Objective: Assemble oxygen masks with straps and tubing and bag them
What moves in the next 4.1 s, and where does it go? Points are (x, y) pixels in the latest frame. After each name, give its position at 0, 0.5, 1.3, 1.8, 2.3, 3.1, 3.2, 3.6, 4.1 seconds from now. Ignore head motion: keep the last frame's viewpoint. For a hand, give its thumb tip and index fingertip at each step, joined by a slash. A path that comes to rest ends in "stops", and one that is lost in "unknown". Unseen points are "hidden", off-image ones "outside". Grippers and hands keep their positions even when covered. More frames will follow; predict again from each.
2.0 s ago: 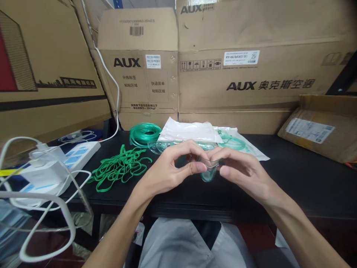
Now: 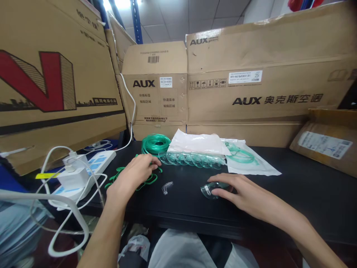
clear green oxygen mask: (213, 190) (213, 190) (213, 189) (211, 191) (211, 191) (217, 187) (221, 177) (221, 166) (219, 167)
green elastic strap: hidden (152, 177) (158, 159) (162, 168) (167, 166) (196, 178) (196, 176) (199, 177) (199, 177)
left hand: (155, 165)/(160, 166) (165, 160)/(166, 162) (173, 141)/(174, 144) (183, 146)/(185, 145) (182, 148)/(187, 144) (205, 166)/(210, 165) (206, 166)/(210, 166) (212, 171)/(215, 171) (212, 170)/(214, 173)
right hand: (215, 192)/(208, 182) (215, 191)/(208, 181) (215, 192)/(208, 181) (198, 178)/(194, 165) (172, 154)/(175, 163) (221, 188)/(216, 177) (224, 178)/(220, 168) (222, 164)/(222, 158) (221, 166)/(221, 160)

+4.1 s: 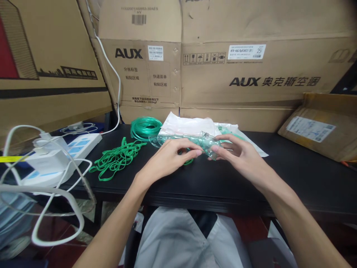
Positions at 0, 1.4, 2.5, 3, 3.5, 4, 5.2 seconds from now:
clear green oxygen mask: (210, 146) (208, 156) (207, 157) (208, 158) (210, 158) (220, 169) (214, 152)
green elastic strap: (189, 159) (191, 160) (201, 157) (211, 152) (199, 162) (200, 171) (202, 158)
left hand: (203, 152)/(205, 155) (207, 153)/(207, 161) (203, 152)/(206, 162) (203, 153)/(202, 163) (205, 150)/(204, 163) (191, 156)/(189, 157) (204, 149)/(204, 150)
right hand: (212, 148)/(212, 142) (210, 151)/(208, 150) (215, 150)/(210, 155) (239, 138)/(234, 140) (208, 163)/(211, 149) (223, 177)/(214, 165) (218, 160)/(217, 149)

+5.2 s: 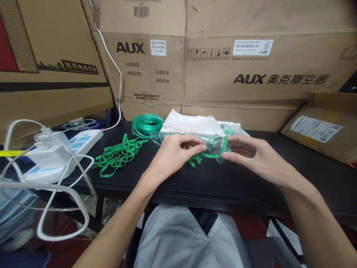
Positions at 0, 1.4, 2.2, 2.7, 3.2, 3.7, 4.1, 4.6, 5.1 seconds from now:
clear green oxygen mask: (220, 150) (213, 151) (221, 157) (213, 155) (207, 157) (212, 149) (214, 148) (253, 141) (223, 161)
green elastic strap: (205, 156) (204, 159) (206, 154) (203, 152) (206, 150) (198, 149) (203, 143) (209, 144) (199, 163)
left hand: (207, 147)/(207, 148) (203, 149)/(207, 141) (215, 155)/(214, 148) (213, 155)/(209, 149) (207, 157)/(205, 151) (206, 136)/(204, 140) (211, 140)/(206, 139) (191, 148)/(184, 151) (187, 151)/(185, 155)
right hand: (222, 158)/(220, 148) (219, 161)/(214, 149) (217, 145)/(214, 150) (223, 142)/(217, 148) (245, 131)/(240, 135) (214, 139)/(213, 139) (213, 141)/(209, 137) (246, 134)/(239, 128) (220, 167)/(214, 156)

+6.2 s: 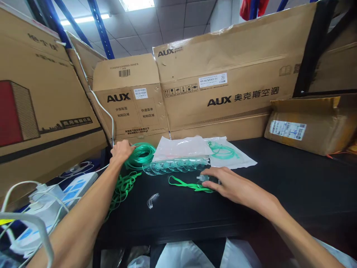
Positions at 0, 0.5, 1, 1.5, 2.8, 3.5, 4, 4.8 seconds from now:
clear green oxygen mask: (210, 179) (209, 179) (209, 179) (209, 179) (255, 175) stops
green elastic strap: (190, 185) (190, 185) (190, 185) (190, 185) (232, 176) (243, 176) stops
coil of green oxygen tubing: hidden (134, 141) (131, 138) hidden (199, 196) (200, 200) (196, 199) (196, 200)
right hand: (205, 184)/(201, 175) (205, 183)/(201, 175) (204, 184)/(200, 176) (204, 183)/(200, 175) (245, 173)/(241, 166) (217, 185)/(209, 177) (217, 181)/(215, 185) (213, 189)/(215, 193)

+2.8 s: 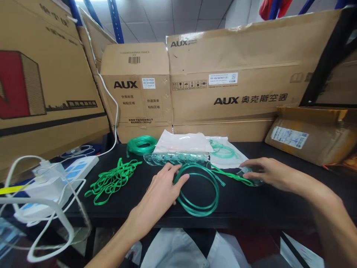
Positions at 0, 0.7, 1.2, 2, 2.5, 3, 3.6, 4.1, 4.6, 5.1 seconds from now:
clear green oxygen mask: (252, 176) (254, 177) (254, 177) (254, 177) (254, 177) (254, 177) (237, 178) (224, 178) (218, 181) (216, 177)
green elastic strap: (230, 175) (241, 175) (241, 175) (241, 175) (241, 175) (241, 175) (238, 185) (234, 194) (217, 192) (216, 188)
coil of green oxygen tubing: (197, 189) (197, 193) (194, 191) stops
left hand: (188, 174)/(184, 170) (182, 180)/(183, 175) (183, 186)/(187, 187) (184, 179)/(187, 184) (189, 181)/(186, 189) (198, 178)/(201, 181) (194, 173)/(196, 177) (195, 175)/(197, 179) (198, 178)/(199, 180) (199, 175)/(200, 182)
right hand: (243, 173)/(240, 167) (215, 181)/(208, 173) (215, 178)/(213, 181) (211, 184)/(213, 188) (203, 193)/(204, 201) (239, 165)/(239, 163) unknown

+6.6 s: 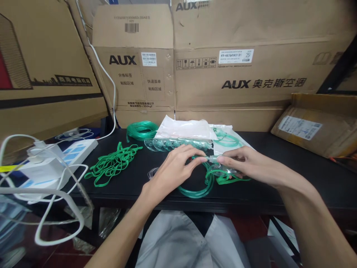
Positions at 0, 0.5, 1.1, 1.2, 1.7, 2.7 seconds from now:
clear green oxygen mask: (225, 166) (226, 167) (223, 163) (223, 163) (224, 157) (219, 161)
green elastic strap: (227, 178) (227, 179) (220, 175) (219, 174) (220, 166) (213, 171)
left hand: (206, 159)/(208, 160) (206, 160)/(208, 161) (198, 159)/(205, 160) (198, 159)/(204, 161) (203, 153)/(202, 164) (196, 155)/(202, 164)
right hand: (216, 163)/(229, 174) (217, 165)/(225, 174) (213, 162)/(224, 169) (212, 161)/(222, 169) (214, 159)/(214, 157) (211, 157)/(219, 168)

